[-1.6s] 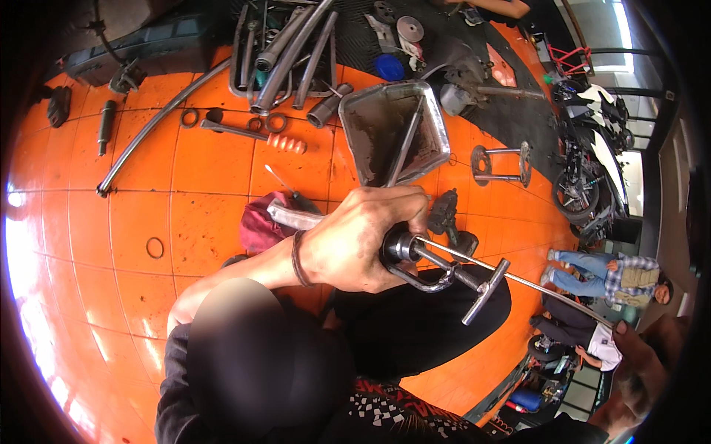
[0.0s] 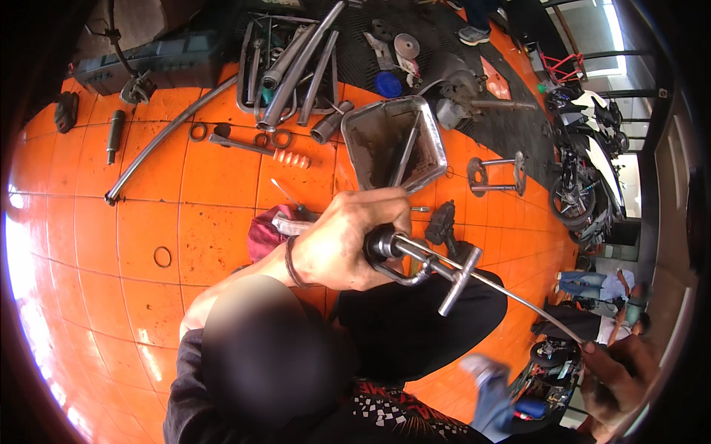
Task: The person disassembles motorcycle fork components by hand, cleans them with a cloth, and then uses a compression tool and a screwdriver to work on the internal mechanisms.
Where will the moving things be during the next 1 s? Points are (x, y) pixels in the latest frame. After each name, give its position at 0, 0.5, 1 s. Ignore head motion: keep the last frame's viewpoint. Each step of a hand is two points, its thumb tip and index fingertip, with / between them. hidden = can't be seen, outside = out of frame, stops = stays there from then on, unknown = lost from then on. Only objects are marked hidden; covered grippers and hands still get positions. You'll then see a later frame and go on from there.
thin metal rod: (500, 289) (557, 258) (596, 232)
motorcycle fork leg with T-handle compression tool: (383, 243) (420, 282) (401, 270)
left hand: (394, 258)/(389, 237) (418, 296)/(423, 278) (406, 286)/(409, 262)

